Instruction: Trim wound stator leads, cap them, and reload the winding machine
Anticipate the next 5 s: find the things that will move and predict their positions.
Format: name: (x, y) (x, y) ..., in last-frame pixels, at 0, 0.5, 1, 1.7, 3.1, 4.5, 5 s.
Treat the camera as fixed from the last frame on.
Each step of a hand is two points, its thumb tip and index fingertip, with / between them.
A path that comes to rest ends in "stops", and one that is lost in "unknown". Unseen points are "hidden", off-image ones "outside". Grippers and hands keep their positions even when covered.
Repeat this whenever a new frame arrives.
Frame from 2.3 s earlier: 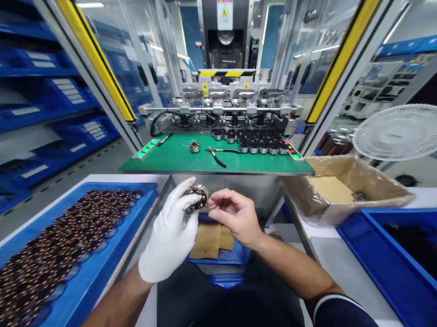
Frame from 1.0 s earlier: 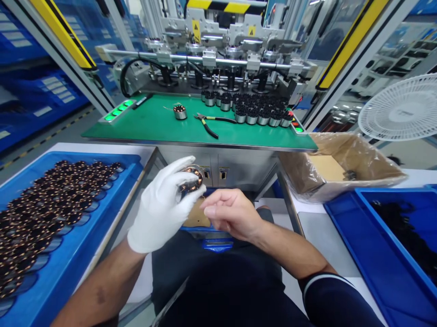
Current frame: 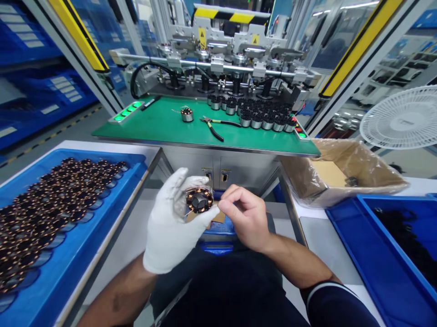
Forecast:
copper-wound stator: (199, 201) (200, 210) (196, 206) (201, 210) (206, 229) (202, 205) (206, 219)
left hand: (210, 206)/(186, 172) (208, 212)/(192, 179) (207, 208)/(199, 189) (213, 211)/(206, 195) (217, 232)/(217, 225) (205, 215)/(192, 192) (207, 214)/(216, 225)
right hand: (219, 202)/(225, 208) (211, 207)/(214, 192) (220, 216)/(225, 194) (219, 201)/(221, 206) (220, 243)/(215, 238) (223, 198)/(222, 206) (218, 221)/(218, 221)

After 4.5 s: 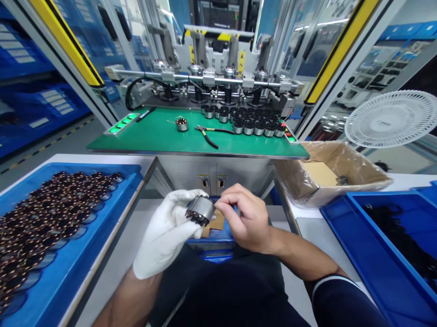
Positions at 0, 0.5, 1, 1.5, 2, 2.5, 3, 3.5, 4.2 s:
copper-wound stator: (200, 211) (205, 223) (203, 221) (200, 203) (199, 204) (208, 220) (207, 224) (191, 205) (169, 209)
left hand: (204, 220)/(191, 198) (206, 218)/(215, 230) (168, 198)/(193, 196) (195, 222)/(172, 192) (207, 216)/(207, 193) (166, 205)/(170, 186) (209, 234)/(216, 216) (195, 220)/(187, 200) (180, 218)/(166, 206)
right hand: (221, 203)/(220, 210) (216, 224)/(216, 224) (215, 208)/(215, 214) (218, 194)/(218, 202) (213, 200)/(212, 204) (215, 205)/(219, 211) (209, 213)/(214, 215) (198, 227)/(203, 210) (197, 140)/(202, 131)

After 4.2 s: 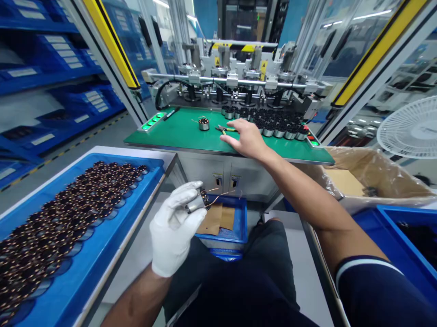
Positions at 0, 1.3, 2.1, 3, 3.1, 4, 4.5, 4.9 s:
copper-wound stator: (197, 201) (196, 204) (197, 208) (197, 213) (198, 214) (118, 226) (92, 225) hidden
black and green wire cutters: (229, 132) (229, 228) (232, 230) (231, 231) (232, 230) (232, 222) (232, 133) (229, 133)
left hand: (205, 210)/(194, 197) (203, 213)/(195, 198) (205, 216)/(189, 190) (206, 217)/(194, 194) (206, 217)/(195, 194) (132, 224)/(124, 212) (106, 220)/(96, 225) (154, 142)/(147, 135)
right hand: (220, 139)/(224, 131) (236, 245)/(216, 214) (245, 255)/(217, 221) (244, 256)/(214, 222) (244, 252)/(215, 222) (241, 232)/(220, 215) (230, 139)/(233, 132) (225, 135)/(231, 136)

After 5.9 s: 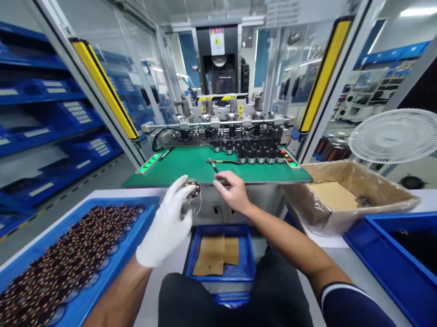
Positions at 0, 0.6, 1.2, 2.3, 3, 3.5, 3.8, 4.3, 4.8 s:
copper-wound stator: (192, 189) (204, 215) (209, 223) (217, 239) (211, 238) (215, 244) (213, 248) (215, 249) (221, 255)
left hand: (188, 204)/(194, 187) (212, 222)/(208, 215) (217, 231)/(209, 225) (221, 244)/(210, 213) (220, 239)/(212, 220) (225, 244)/(221, 230) (219, 248)/(220, 236) (221, 251)/(223, 239) (231, 263)/(230, 251)
right hand: (211, 180)/(211, 179) (222, 244)/(220, 242) (218, 251)/(222, 243) (220, 242)/(225, 223) (224, 239)/(229, 244) (225, 237)/(233, 244) (232, 231)/(231, 232) (236, 259)/(234, 260) (230, 270)/(227, 266)

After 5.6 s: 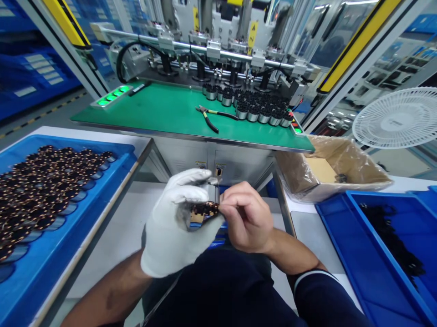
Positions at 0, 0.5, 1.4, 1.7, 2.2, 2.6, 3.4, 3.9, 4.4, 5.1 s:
copper-wound stator: (204, 205) (202, 193) (205, 217) (199, 191) (210, 202) (211, 206) (176, 199) (156, 191) (166, 195) (170, 196)
black and green wire cutters: (210, 116) (210, 116) (210, 116) (210, 116) (210, 116) (210, 116) (208, 111) (216, 137) (215, 225) (216, 213)
left hand: (219, 215)/(207, 198) (204, 209)/(204, 188) (181, 182)/(206, 203) (200, 212)/(192, 177) (203, 198)/(218, 194) (219, 229)/(207, 190) (185, 209)/(171, 193) (154, 195)/(149, 177) (173, 201)/(158, 187) (182, 205)/(163, 187)
right hand: (226, 206)/(221, 209) (223, 194)/(221, 199) (214, 203)/(216, 208) (219, 186)/(218, 192) (217, 189)/(219, 196) (219, 182)/(224, 192) (197, 121)/(204, 112) (222, 152)/(217, 132) (225, 245)/(200, 210) (225, 239)/(204, 202)

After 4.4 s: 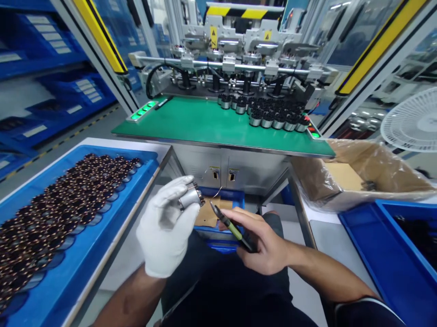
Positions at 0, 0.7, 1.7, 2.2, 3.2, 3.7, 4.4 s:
copper-wound stator: (191, 197) (195, 198) (197, 208) (181, 223) hidden hidden hidden
black and green wire cutters: (233, 228) (233, 216) (234, 229) (239, 220) (197, 117) (197, 117) hidden
left hand: (197, 202)/(186, 189) (204, 207)/(190, 190) (202, 218)/(194, 194) (186, 229)/(182, 215) unknown
right hand: (243, 248)/(220, 212) (243, 243)/(224, 205) (246, 259)/(222, 216) (244, 235)/(221, 208) (175, 147)/(161, 145) unknown

